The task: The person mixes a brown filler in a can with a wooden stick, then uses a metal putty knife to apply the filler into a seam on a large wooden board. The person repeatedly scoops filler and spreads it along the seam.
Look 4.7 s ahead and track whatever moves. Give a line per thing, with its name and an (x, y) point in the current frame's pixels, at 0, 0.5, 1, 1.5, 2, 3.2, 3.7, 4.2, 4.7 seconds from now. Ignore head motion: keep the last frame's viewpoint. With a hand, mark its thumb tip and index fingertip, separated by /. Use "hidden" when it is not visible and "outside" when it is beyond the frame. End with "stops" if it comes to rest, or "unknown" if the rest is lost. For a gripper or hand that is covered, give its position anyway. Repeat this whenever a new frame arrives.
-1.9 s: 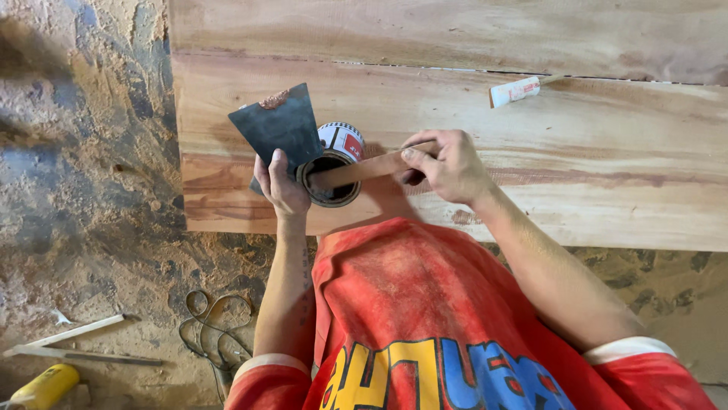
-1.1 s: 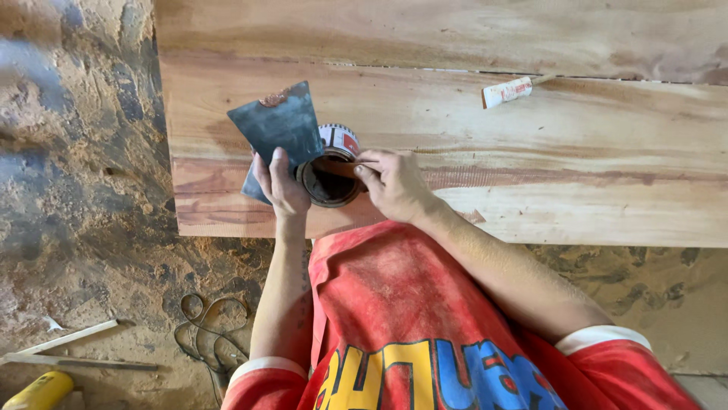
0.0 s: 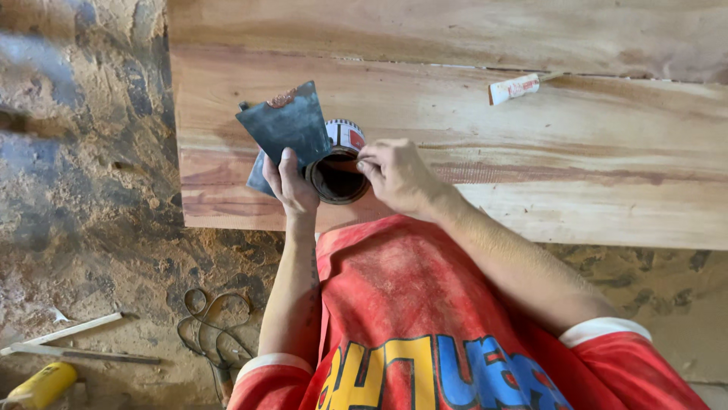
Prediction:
red and white body filler can: (340, 163) (343, 162) (341, 164) (341, 164) (337, 159) (313, 131) stops
flat wooden mixing stick: (350, 165) (360, 164) (368, 168) (356, 162) (367, 161) (423, 141) (409, 125) (438, 151) (462, 142)
wide handleless metal putty blade: (287, 124) (291, 122) (286, 125) (291, 125) (286, 116) (255, 122) (329, 128) (348, 134) (367, 130)
left hand: (285, 151)/(290, 135) (289, 151)/(288, 135) (285, 152)/(281, 134) (287, 152)/(282, 133) (285, 142)/(287, 125) (244, 144)/(252, 107) (302, 136)/(331, 100) (322, 127)/(346, 112) (340, 124)/(378, 106)
right hand: (360, 162)/(361, 161) (382, 155)/(375, 152) (399, 158)/(393, 161) (364, 165)/(365, 161) (397, 155)/(390, 154) (445, 177)/(438, 156) (440, 159)/(424, 126) (481, 195)/(465, 158) (504, 194)/(495, 154)

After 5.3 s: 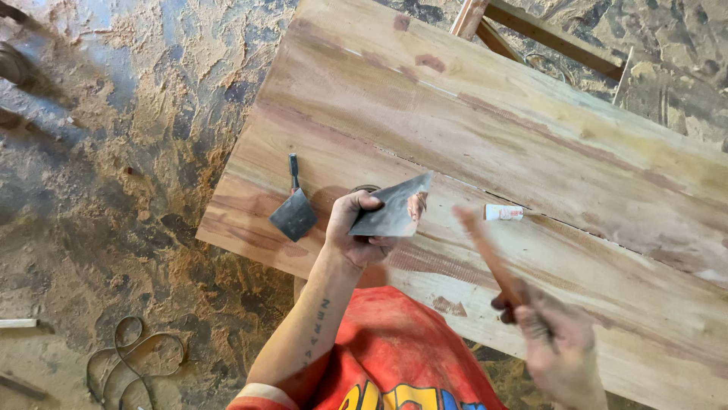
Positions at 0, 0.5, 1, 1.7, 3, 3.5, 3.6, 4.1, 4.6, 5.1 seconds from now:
red and white body filler can: (366, 189) (366, 189) (366, 189) (366, 189) (388, 209) (416, 198) (415, 197) (415, 193) (416, 201) (414, 209)
flat wooden mixing stick: (495, 264) (461, 265) (471, 263) (451, 304) (457, 294) (451, 237) (439, 233) (437, 238) (444, 250) (456, 254)
wide handleless metal putty blade: (392, 210) (404, 224) (409, 221) (304, 203) (326, 200) (371, 201) (371, 200) (371, 196) (369, 195) (363, 195)
left hand: (375, 200)/(403, 194) (387, 208)/(417, 207) (390, 208)/(421, 205) (287, 217)/(305, 202) (337, 222)/(341, 212) (375, 223)/(376, 209) (376, 224)/(379, 210) (377, 216)/(381, 201) (372, 219)/(371, 194) (367, 213)/(370, 203)
right hand: (516, 307)/(505, 286) (486, 302)/(478, 275) (498, 308)/(491, 279) (487, 368)/(486, 318) (494, 315)/(495, 295) (442, 242)/(454, 227) (428, 238)/(441, 225) (429, 238)/(429, 236) (447, 248)/(444, 247) (465, 251)/(466, 253)

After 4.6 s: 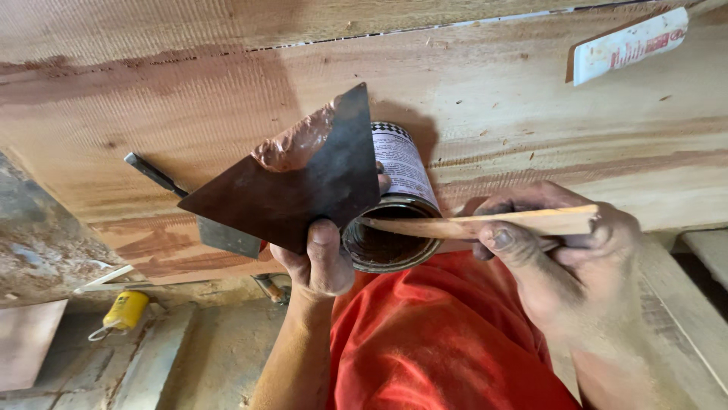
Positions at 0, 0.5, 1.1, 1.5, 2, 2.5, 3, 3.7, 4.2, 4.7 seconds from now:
red and white body filler can: (395, 198) (395, 203) (392, 207) (407, 216) (428, 223) (441, 226) (452, 235) (475, 258) (442, 188) (488, 191)
flat wooden mixing stick: (483, 225) (511, 229) (458, 225) (517, 274) (581, 344) (570, 290) (546, 275) (528, 283) (615, 227) (641, 186)
wide handleless metal putty blade: (298, 178) (289, 177) (273, 162) (291, 178) (439, 263) (451, 243) (362, 221) (391, 144) (603, 56) hidden
left hand: (328, 224)/(300, 175) (314, 227)/(313, 170) (303, 213)/(320, 170) (327, 232)/(343, 180) (435, 291)/(445, 264) (445, 274)/(458, 254) (387, 269)/(383, 220) (414, 211)/(406, 174) (611, 78)/(593, 50) (644, 17)/(621, 10)
right hand: (489, 224)/(485, 213) (531, 224)/(534, 217) (458, 231)/(455, 223) (553, 305)/(577, 286) (578, 356)/(591, 328) (596, 299)/(604, 278) (583, 272)/(578, 266) (582, 313)/(579, 293) (713, 284)/(662, 236) outside/(693, 210)

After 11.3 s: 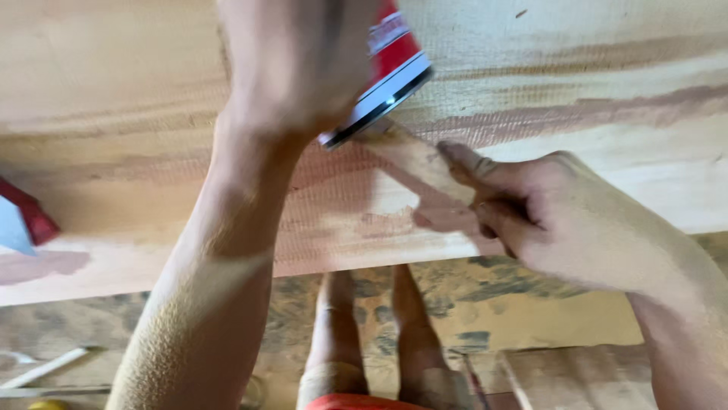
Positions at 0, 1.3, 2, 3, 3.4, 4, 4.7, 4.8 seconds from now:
red and white body filler can: (381, 68) (194, 154) (196, 156) (232, 167) (215, 161) (150, 157) (184, 188) (169, 188)
flat wooden mixing stick: (419, 162) (291, 216) (283, 264) (324, 231) (291, 256) (253, 276) (273, 240) (264, 246)
wide handleless metal putty blade: hidden outside outside (41, 133) (19, 130) outside (5, 190) outside
left hand: (346, 6)/outside (55, 161)/(33, 89) (56, 180)/(77, 104) (110, 158)/(80, 94) (38, 176)/(35, 106) outside/(55, 173) (34, 242)/(58, 163) (15, 254)/(44, 171)
right hand: (485, 213)/(453, 178) (360, 293)/(330, 227) (323, 301)/(303, 275) (365, 254)/(329, 223) (352, 294)/(326, 282) (313, 314)/(274, 267) (341, 307)/(308, 235) (326, 322)/(299, 239)

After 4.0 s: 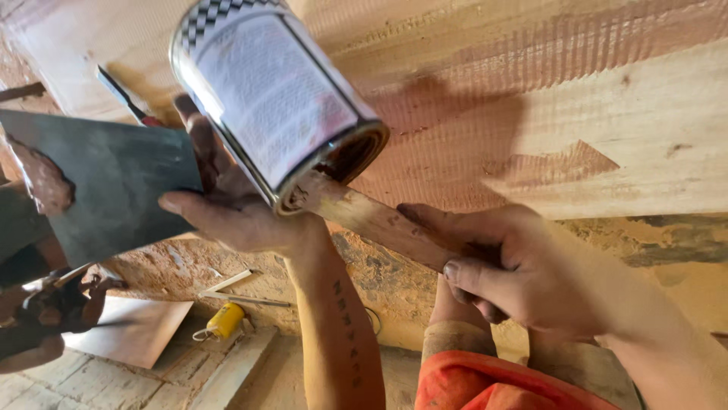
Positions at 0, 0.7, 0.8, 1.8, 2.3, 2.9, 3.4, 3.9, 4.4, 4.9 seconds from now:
red and white body filler can: (279, 102) (311, 130) (297, 132) (251, 153) (271, 164) (258, 192) (275, 165) (277, 120) (269, 122) (259, 64)
flat wooden mixing stick: (381, 225) (400, 187) (391, 194) (387, 239) (377, 201) (366, 266) (383, 250) (357, 135) (361, 178) (480, 209)
wide handleless metal putty blade: (97, 182) (166, 139) (159, 159) (139, 266) (134, 211) (124, 278) (168, 228) (134, 96) (97, 119) outside
left hand: (165, 202)/(206, 125) (193, 188)/(203, 110) (182, 199)/(195, 121) (201, 257)/(190, 191) (166, 235)/(142, 179) (201, 272)/(166, 223) (310, 238)/(189, 231) (143, 124)/(167, 77) (155, 147)/(173, 97) (91, 13)/(123, 3)
right hand: (447, 271)/(402, 216) (479, 265)/(440, 181) (460, 280)/(428, 186) (451, 270)/(404, 226) (462, 280)/(418, 206) (419, 310)/(378, 262) (454, 291)/(442, 279) (448, 220)/(388, 132) (418, 223)/(374, 171) (548, 293)/(533, 212)

